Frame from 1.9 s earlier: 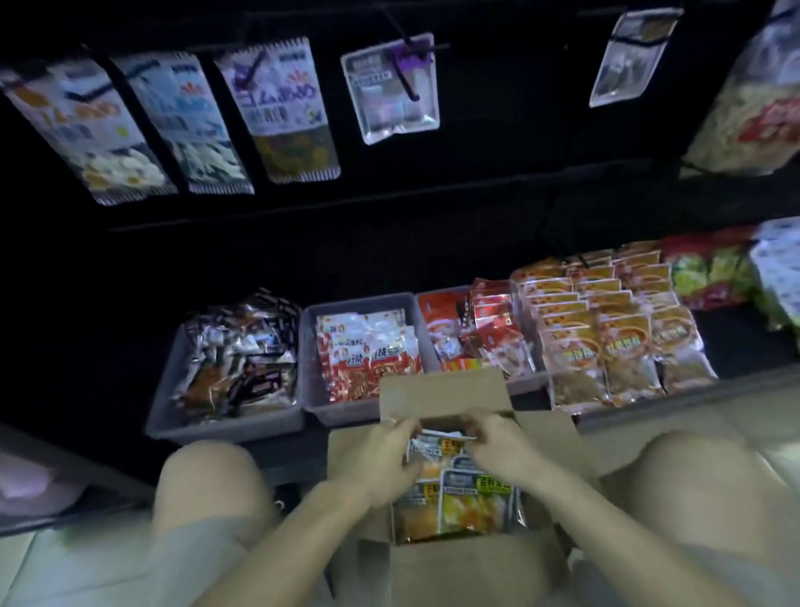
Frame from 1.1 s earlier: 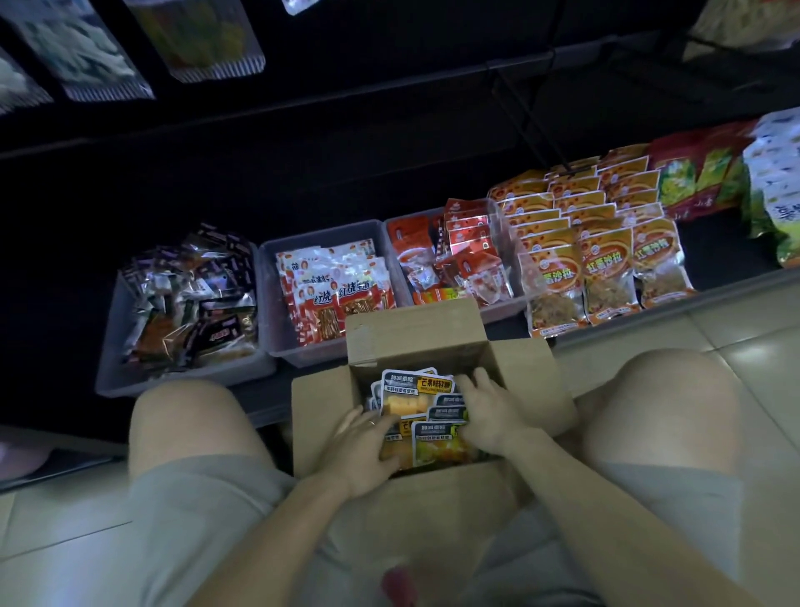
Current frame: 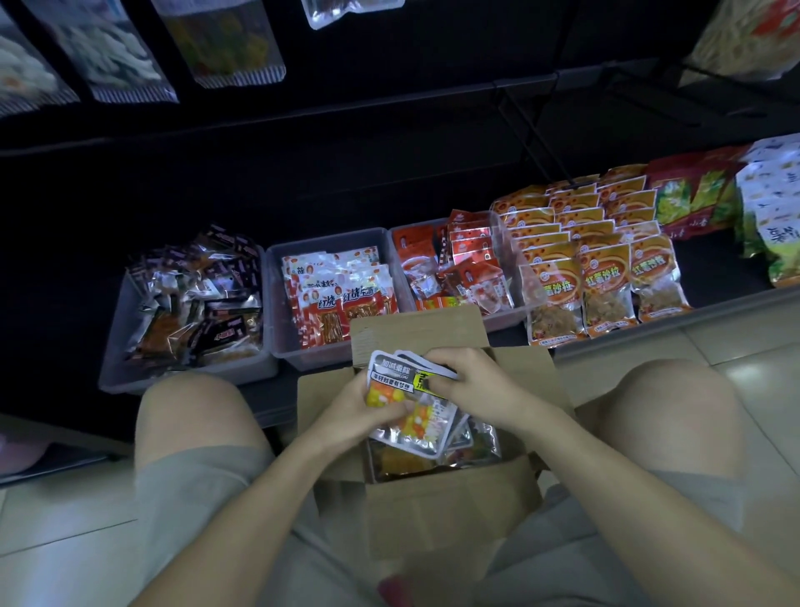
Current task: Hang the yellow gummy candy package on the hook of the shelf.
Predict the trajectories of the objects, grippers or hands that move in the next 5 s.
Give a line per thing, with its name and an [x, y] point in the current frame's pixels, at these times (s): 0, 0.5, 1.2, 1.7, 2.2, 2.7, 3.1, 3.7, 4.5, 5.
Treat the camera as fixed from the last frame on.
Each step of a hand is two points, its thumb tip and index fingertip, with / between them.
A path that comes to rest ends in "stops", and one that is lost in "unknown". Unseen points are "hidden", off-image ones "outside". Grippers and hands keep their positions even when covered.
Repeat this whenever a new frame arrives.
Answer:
jelly bean packet with yellow label: hidden [462, 444] [436, 435] [445, 371] [361, 326] outside hidden hidden hidden hidden
jelly bean packet with yellow label: [410, 405] [366, 386] [364, 390] [351, 372] [282, 324] outside hidden hidden outside outside
left hand: [410, 410]/[405, 382] [372, 383]/[364, 372] [369, 389]/[362, 377] [361, 367]/[354, 356] [319, 312]/[316, 304] outside unknown
right hand: [428, 379]/[410, 384] [429, 438]/[423, 428] [449, 410]/[444, 414] [467, 342]/[458, 348] [364, 314]/[381, 277] [87, 76]/[144, 57] unknown

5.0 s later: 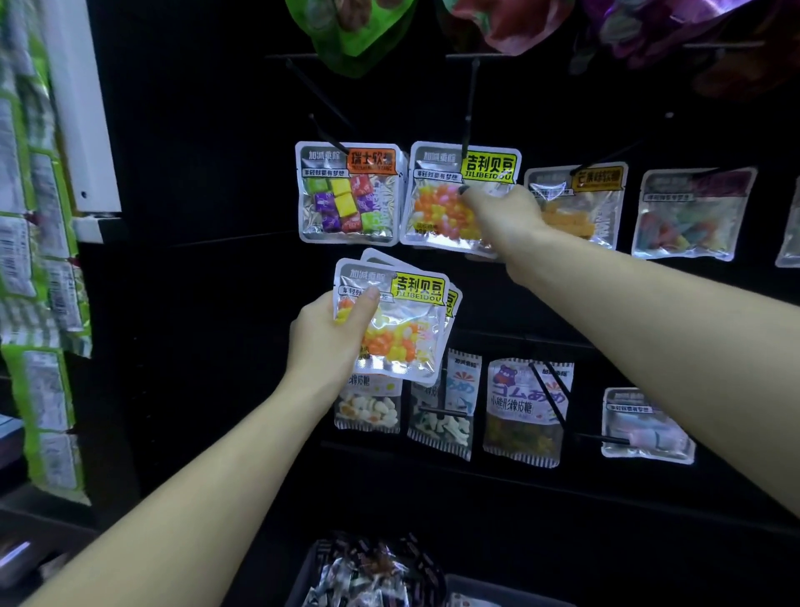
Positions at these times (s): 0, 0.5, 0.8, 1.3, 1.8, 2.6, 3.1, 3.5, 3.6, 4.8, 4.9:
jelly bean packet with yellow label: [389, 320] [392, 321] [392, 321] [406, 318] [440, 315] [460, 181] [461, 193] [461, 197] [461, 198] [472, 165] hidden
jelly bean packet with yellow label: [449, 309] [451, 311] [454, 304] [409, 304] [364, 303] [390, 315] [390, 316] [389, 315] [387, 315] [459, 240] [463, 207]
left hand: [375, 288]/[368, 306] [373, 283]/[364, 309] [374, 284]/[366, 309] [357, 276]/[374, 299] [376, 298]/[370, 305] [372, 299]/[371, 303] [370, 301]/[370, 305] [369, 301]/[368, 305] [367, 301]/[368, 305] [359, 297]/[369, 307] [360, 297]/[370, 307]
right hand: [466, 177]/[493, 191] [467, 235]/[511, 255] [404, 314]/[435, 339] [414, 324]/[437, 337] [459, 328]/[461, 326] [484, 200]/[489, 191] [476, 205]/[479, 201] [470, 210]/[484, 220] [471, 215]/[483, 231] [479, 259]/[480, 242] [480, 233]/[483, 211]

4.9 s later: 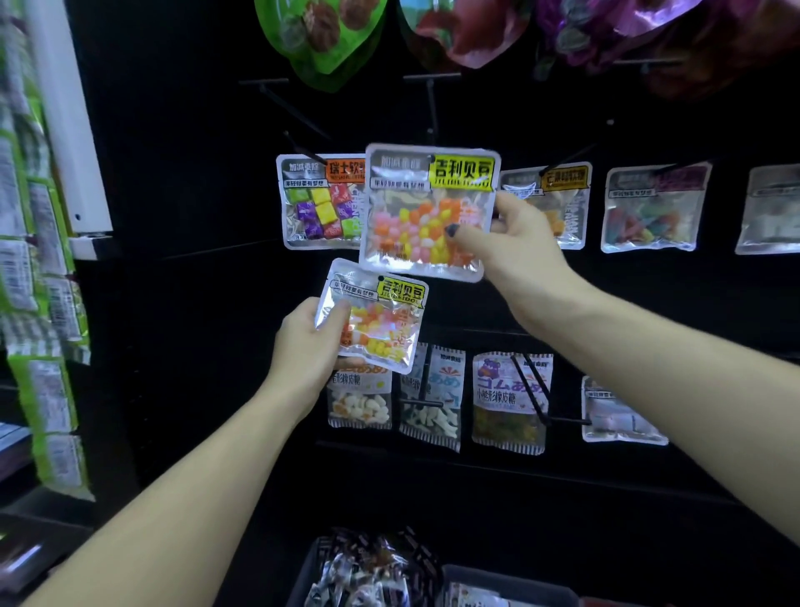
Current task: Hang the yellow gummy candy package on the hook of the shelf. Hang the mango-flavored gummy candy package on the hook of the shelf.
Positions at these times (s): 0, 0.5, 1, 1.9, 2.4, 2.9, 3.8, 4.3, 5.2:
jelly bean packet with yellow label: [429, 213] [425, 192] [432, 204] [430, 204] hidden hidden hidden hidden hidden
jelly bean packet with yellow label: [371, 317] [372, 319] [373, 318] [385, 315] [424, 187] [431, 196] [432, 202] stops
left hand: [342, 300]/[352, 308] [343, 298]/[353, 306] [341, 301]/[352, 310] [341, 288]/[353, 324] [332, 287]/[350, 320] [385, 204]/[372, 222] [392, 272]/[374, 266] outside outside
right hand: [449, 235]/[450, 215] [443, 214]/[443, 198] [438, 208]/[462, 223] [403, 326]/[396, 307] [446, 206]/[440, 187] [445, 207]/[439, 201] [511, 265]/[533, 276] outside outside

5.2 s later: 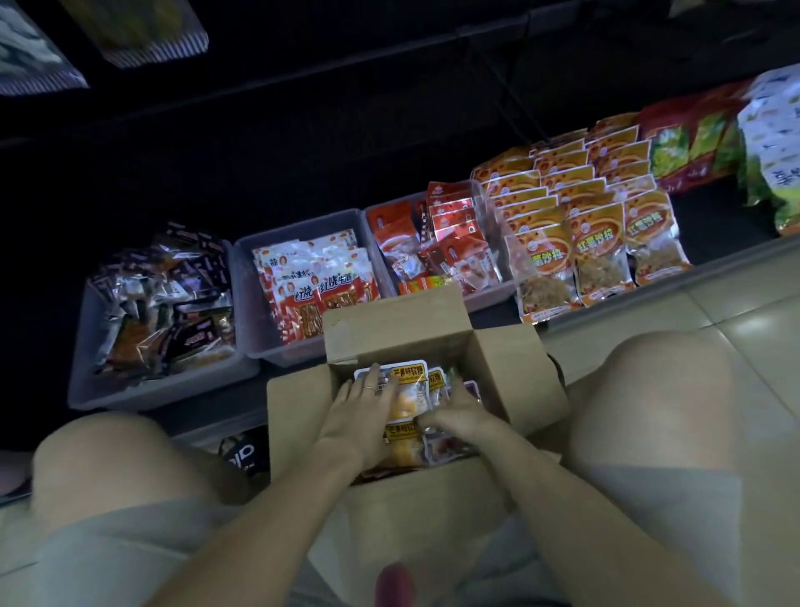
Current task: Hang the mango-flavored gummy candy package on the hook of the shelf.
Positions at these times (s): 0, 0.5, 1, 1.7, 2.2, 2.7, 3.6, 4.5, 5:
mango gummy packet: [398, 448] [398, 448] [392, 454] [391, 442] [383, 415] [340, 339] hidden hidden hidden
mango gummy packet: hidden hidden hidden hidden [392, 366] [334, 259] hidden hidden hidden
left hand: [388, 437]/[395, 366] [380, 442]/[382, 365] [381, 440]/[388, 386] [387, 416]/[390, 385] [383, 381]/[382, 334] [329, 294]/[306, 235] unknown
right hand: [419, 427]/[439, 383] [416, 432]/[423, 403] [417, 456]/[414, 404] [418, 439]/[406, 405] [400, 413]/[391, 365] [360, 330]/[352, 284] outside unknown

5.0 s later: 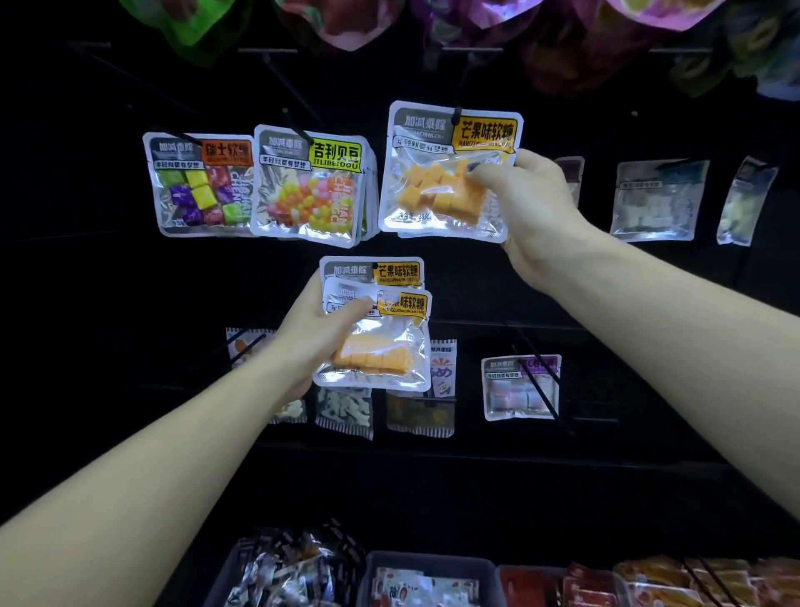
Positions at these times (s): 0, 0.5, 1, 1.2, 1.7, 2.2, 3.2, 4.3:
mango gummy packet: [450, 171] [440, 192] [433, 194] [432, 194] [432, 194] [432, 194] hidden hidden
mango gummy packet: [374, 337] [380, 329] [380, 332] [378, 330] [379, 331] [443, 266] [440, 187] [429, 197]
mango gummy packet: [372, 278] [377, 270] [377, 272] [373, 270] [370, 273] [364, 320] [373, 322] [372, 309]
left hand: [373, 291]/[354, 265] [376, 290]/[364, 267] [374, 296]/[368, 272] [373, 292]/[366, 269] [366, 281]/[361, 274] [324, 272]/[321, 264] [337, 278]/[353, 284] [329, 262]/[334, 264]
right hand: [464, 181]/[459, 175] [450, 190]/[451, 200] [440, 216]/[453, 234] [421, 259]/[422, 296] [394, 339]/[407, 326] [457, 279]/[460, 263] [441, 195]/[448, 197] [393, 270]/[406, 306]

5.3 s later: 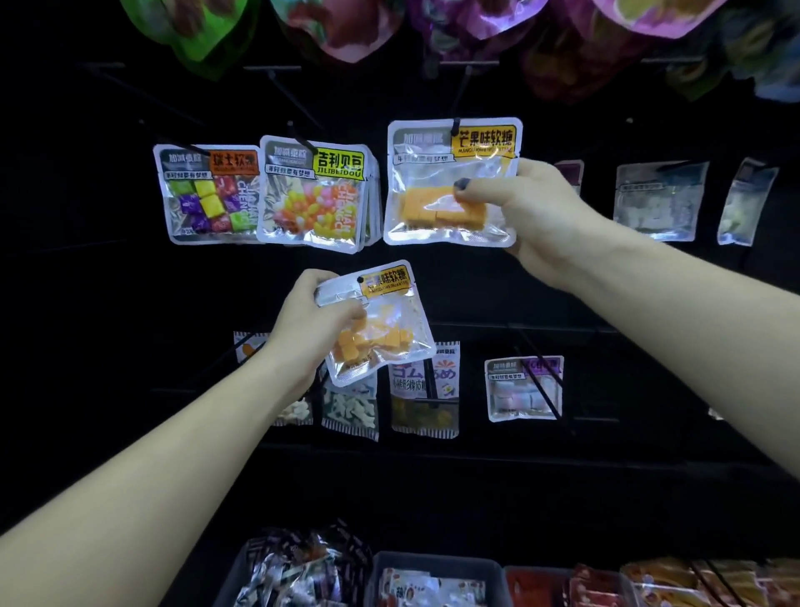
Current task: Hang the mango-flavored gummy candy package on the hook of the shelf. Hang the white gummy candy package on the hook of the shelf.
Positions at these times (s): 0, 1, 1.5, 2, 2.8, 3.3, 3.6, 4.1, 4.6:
mango gummy packet: [451, 183] [437, 200] [442, 191] hidden hidden hidden hidden hidden hidden
mango gummy packet: [375, 322] [399, 311] [443, 271] [453, 175] [446, 195] [437, 200] [441, 200] hidden hidden
left hand: [361, 313]/[349, 285] [393, 301]/[372, 272] [432, 258]/[420, 245] [434, 181]/[425, 173] [419, 225]/[387, 216] [435, 312]/[419, 298] [463, 368]/[468, 371] outside/[535, 596] outside
right hand: [457, 195]/[454, 184] [433, 222]/[450, 234] [461, 276]/[451, 266] [476, 194]/[464, 177] [454, 204]/[463, 211] [449, 208]/[460, 216] [482, 298]/[492, 313] [575, 501]/[574, 490] outside

